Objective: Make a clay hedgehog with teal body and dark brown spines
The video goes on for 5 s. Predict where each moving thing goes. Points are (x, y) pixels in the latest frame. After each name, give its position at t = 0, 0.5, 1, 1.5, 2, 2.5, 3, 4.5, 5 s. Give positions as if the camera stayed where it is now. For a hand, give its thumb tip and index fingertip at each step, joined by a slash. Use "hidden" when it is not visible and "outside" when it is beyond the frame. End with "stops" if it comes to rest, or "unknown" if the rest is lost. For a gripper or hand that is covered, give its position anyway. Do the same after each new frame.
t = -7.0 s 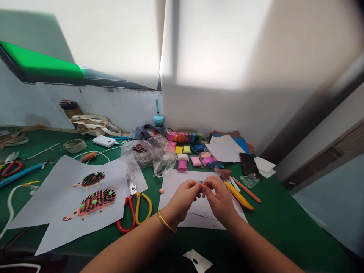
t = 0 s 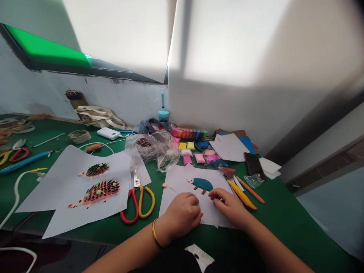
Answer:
right hand: (216, 200)/(209, 197) (209, 193)/(202, 196) (209, 193)/(203, 195) (210, 194)/(201, 194) (211, 195)/(202, 196) (212, 197)/(203, 198) (213, 196)/(202, 195) (212, 196)/(202, 194) (222, 187)/(216, 172)

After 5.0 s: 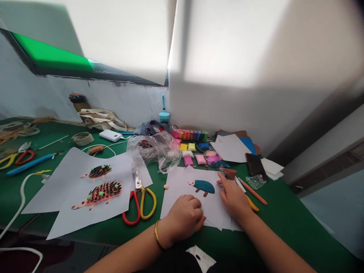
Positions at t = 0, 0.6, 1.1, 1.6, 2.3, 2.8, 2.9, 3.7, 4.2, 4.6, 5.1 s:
handful of dark seeds: hidden hidden hidden hidden hidden hidden hidden (157, 158) (177, 174) (189, 181) (192, 187)
left hand: (204, 219)/(199, 218) (190, 193)/(192, 191) (192, 207)/(192, 177) (192, 206)/(193, 180) (153, 145)/(149, 147) (162, 135)/(160, 133) unknown
right hand: (224, 189)/(217, 173) (220, 188)/(211, 172) (220, 192)/(208, 179) (215, 197)/(201, 185) (216, 187)/(208, 175) (217, 185)/(210, 174) (216, 185)/(210, 174) (215, 186)/(210, 174) (216, 186)/(211, 174) (205, 179)/(199, 174) (197, 180)/(193, 180)

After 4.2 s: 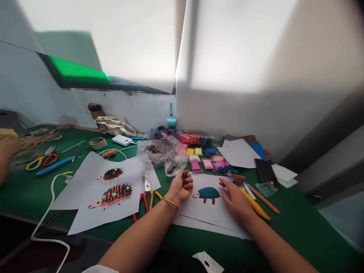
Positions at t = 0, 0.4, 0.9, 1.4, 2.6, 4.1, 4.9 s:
handful of dark seeds: (185, 178) (196, 185) (200, 191) (185, 179) stops
left hand: (183, 169)/(186, 172) (196, 175)/(202, 180) (202, 179)/(206, 188) (185, 169)/(186, 174) (187, 171)/(188, 176) stops
right hand: (224, 191)/(219, 179) (213, 183)/(206, 179) (205, 184)/(200, 184) (220, 184)/(217, 184) (207, 196)/(200, 194) (209, 190)/(204, 190) (205, 187)/(203, 189)

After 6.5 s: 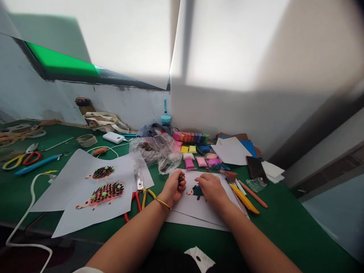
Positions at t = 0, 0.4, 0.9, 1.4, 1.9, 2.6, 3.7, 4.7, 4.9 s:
handful of dark seeds: (180, 179) (180, 179) (181, 179) (182, 180) (188, 186) (182, 181) stops
left hand: (182, 169)/(182, 174) (182, 169)/(182, 174) (182, 169)/(182, 174) (183, 169)/(185, 175) (193, 176)/(192, 181) (185, 172)/(184, 175) stops

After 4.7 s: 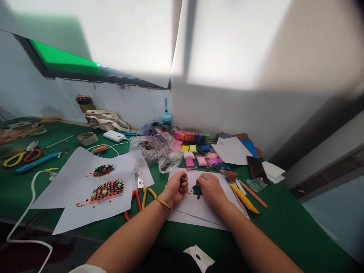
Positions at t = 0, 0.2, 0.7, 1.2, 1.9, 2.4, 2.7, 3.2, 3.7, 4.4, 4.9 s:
right hand: (199, 184)/(197, 185) (200, 184)/(196, 185) (200, 183)/(197, 185) (198, 181)/(193, 177) (207, 177)/(204, 176) (199, 187)/(198, 189) (199, 188)/(198, 189) (198, 187)/(198, 190) (201, 188)/(201, 188) (192, 189)/(200, 189) (205, 184)/(206, 187)

